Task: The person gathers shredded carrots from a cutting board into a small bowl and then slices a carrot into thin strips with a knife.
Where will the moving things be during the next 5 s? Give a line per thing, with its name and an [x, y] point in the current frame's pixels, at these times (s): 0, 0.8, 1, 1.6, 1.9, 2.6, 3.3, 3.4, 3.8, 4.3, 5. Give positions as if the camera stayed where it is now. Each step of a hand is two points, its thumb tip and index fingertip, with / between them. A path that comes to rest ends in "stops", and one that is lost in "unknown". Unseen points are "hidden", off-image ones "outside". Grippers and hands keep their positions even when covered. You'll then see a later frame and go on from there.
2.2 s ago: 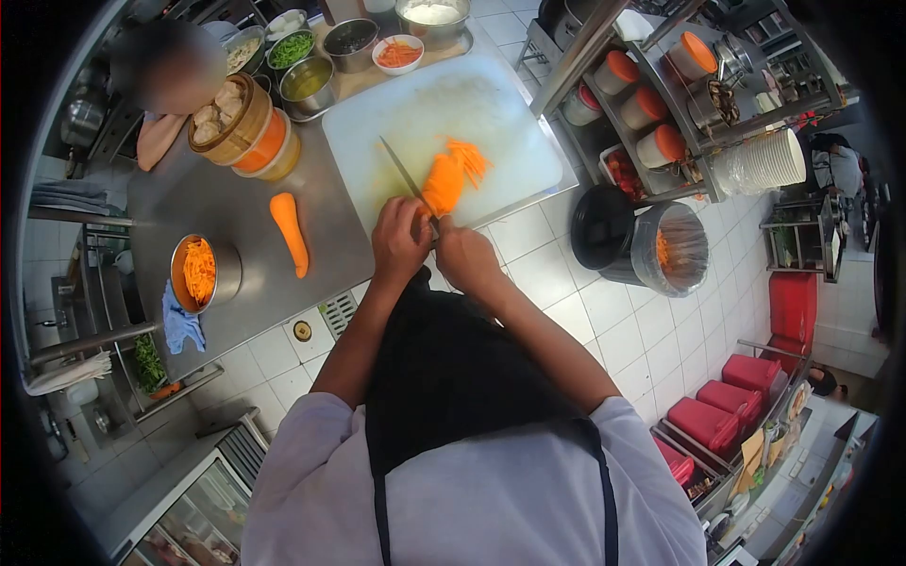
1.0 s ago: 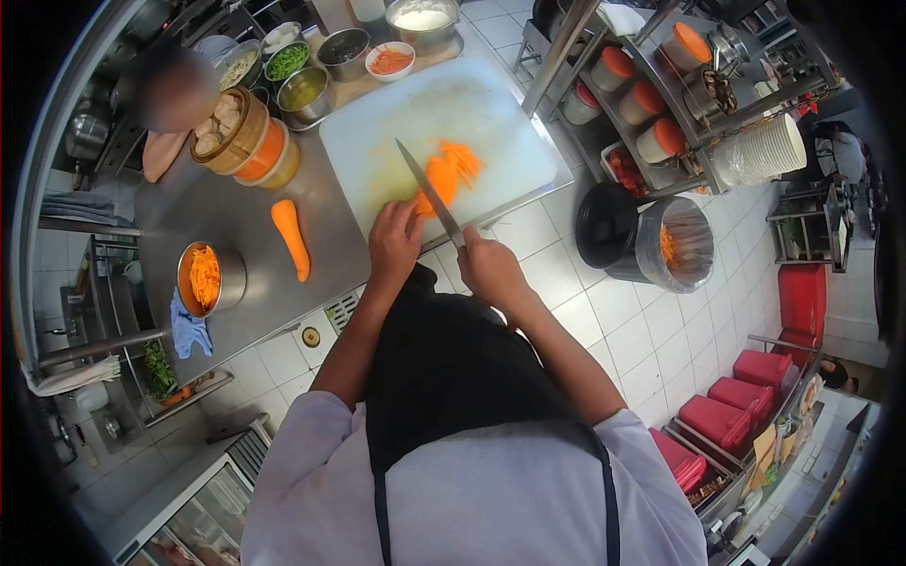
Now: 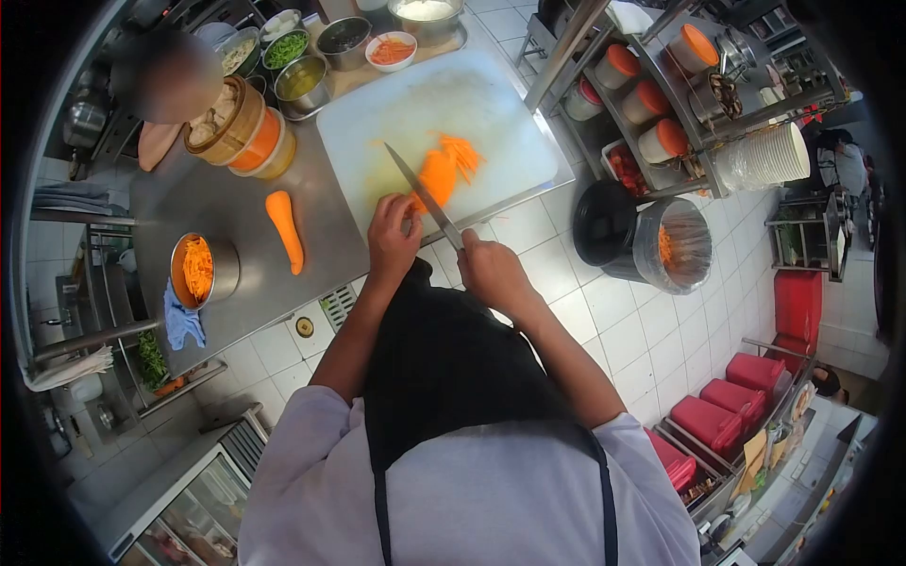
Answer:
large kitchen knife: [428, 198] [420, 196] [415, 191] [406, 187] [421, 179] [421, 192] [408, 185] [406, 183] [401, 182] [431, 165] [507, 220]
left hand: [415, 215]/[412, 198] [413, 211]/[410, 201] [415, 210]/[411, 202] [414, 211]/[411, 203] [413, 212]/[411, 203] [412, 212]/[411, 204] [409, 211]/[408, 205] [409, 211]/[408, 205] [414, 211]/[409, 204] [425, 215]/[409, 196] [449, 190]/[447, 163]
right hand: [470, 255]/[471, 249] [465, 249]/[465, 241] [458, 243]/[458, 234] [450, 240]/[451, 233] [451, 231]/[458, 227] [454, 244]/[461, 240] [446, 235]/[448, 227] [441, 232]/[445, 225] [437, 236]/[439, 225] [457, 229]/[467, 226] [519, 280]/[529, 277]

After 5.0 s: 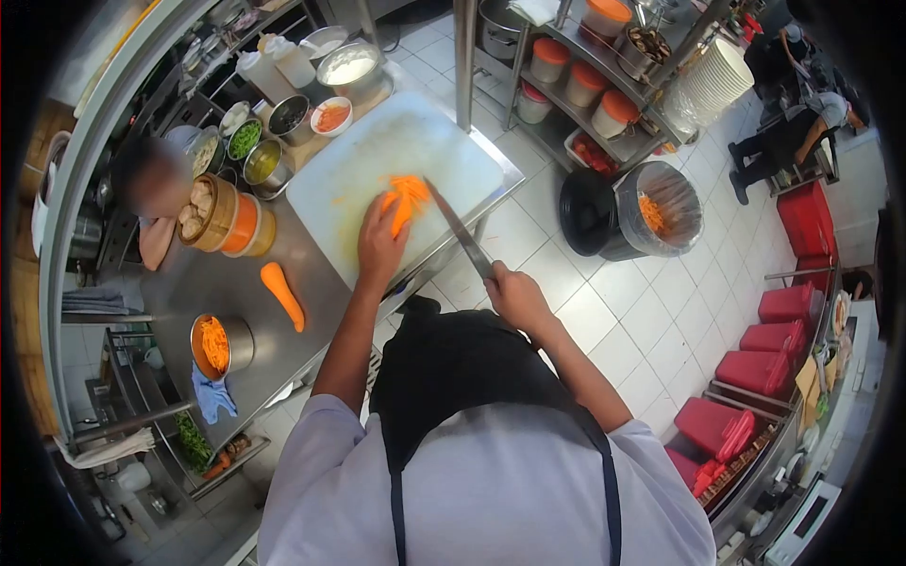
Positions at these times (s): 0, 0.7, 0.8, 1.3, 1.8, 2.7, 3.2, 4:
large kitchen knife: [462, 233] [456, 233] [455, 232] [452, 241] [449, 249] [436, 238] [436, 238] [418, 180]
sliced carrot piece: [399, 209] [406, 201] [404, 201] [401, 207] [398, 208] [380, 214] [381, 217] [381, 209]
pile of thin carrot strips: [413, 188] [413, 188] [413, 188] [413, 188] [413, 188] [413, 188] [413, 188] [428, 165]
left hand: [406, 223]/[397, 200] [414, 215]/[405, 187] [412, 216]/[404, 187] [410, 214]/[402, 191] [407, 220]/[403, 198] [386, 226]/[371, 190] [379, 240]/[372, 212] [383, 213]/[380, 209]
right hand: [488, 284]/[498, 279] [487, 278]/[493, 273] [487, 279]/[492, 273] [485, 288]/[491, 281] [484, 292]/[491, 287] [479, 288]/[480, 278] [481, 284]/[484, 277] [450, 223]/[456, 219]

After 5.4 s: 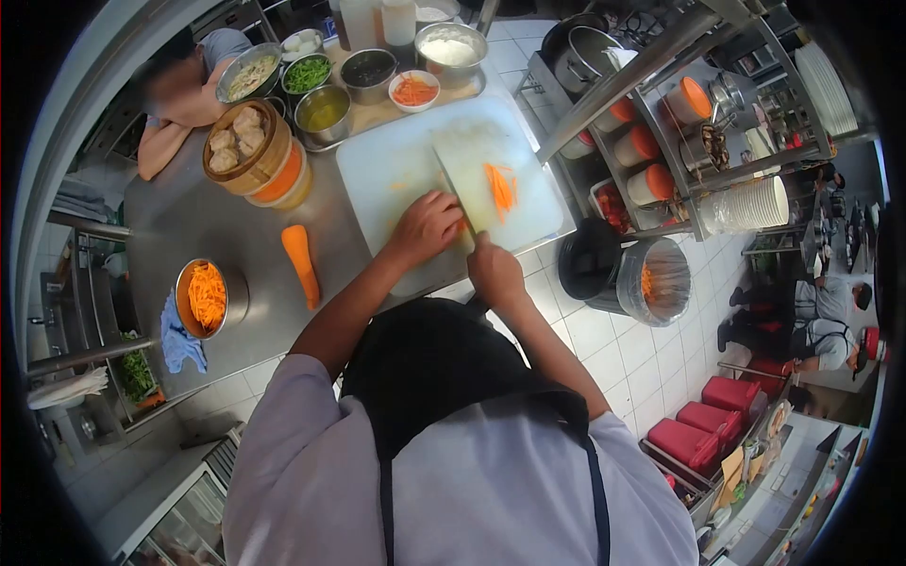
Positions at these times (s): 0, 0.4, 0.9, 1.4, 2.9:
large kitchen knife: [459, 201] [459, 186] [450, 185] [451, 188] [442, 183]
right hand: [477, 250]/[483, 243] [468, 244]/[474, 235] [469, 245]/[476, 240] [470, 237]/[476, 237] [460, 239]/[470, 232]

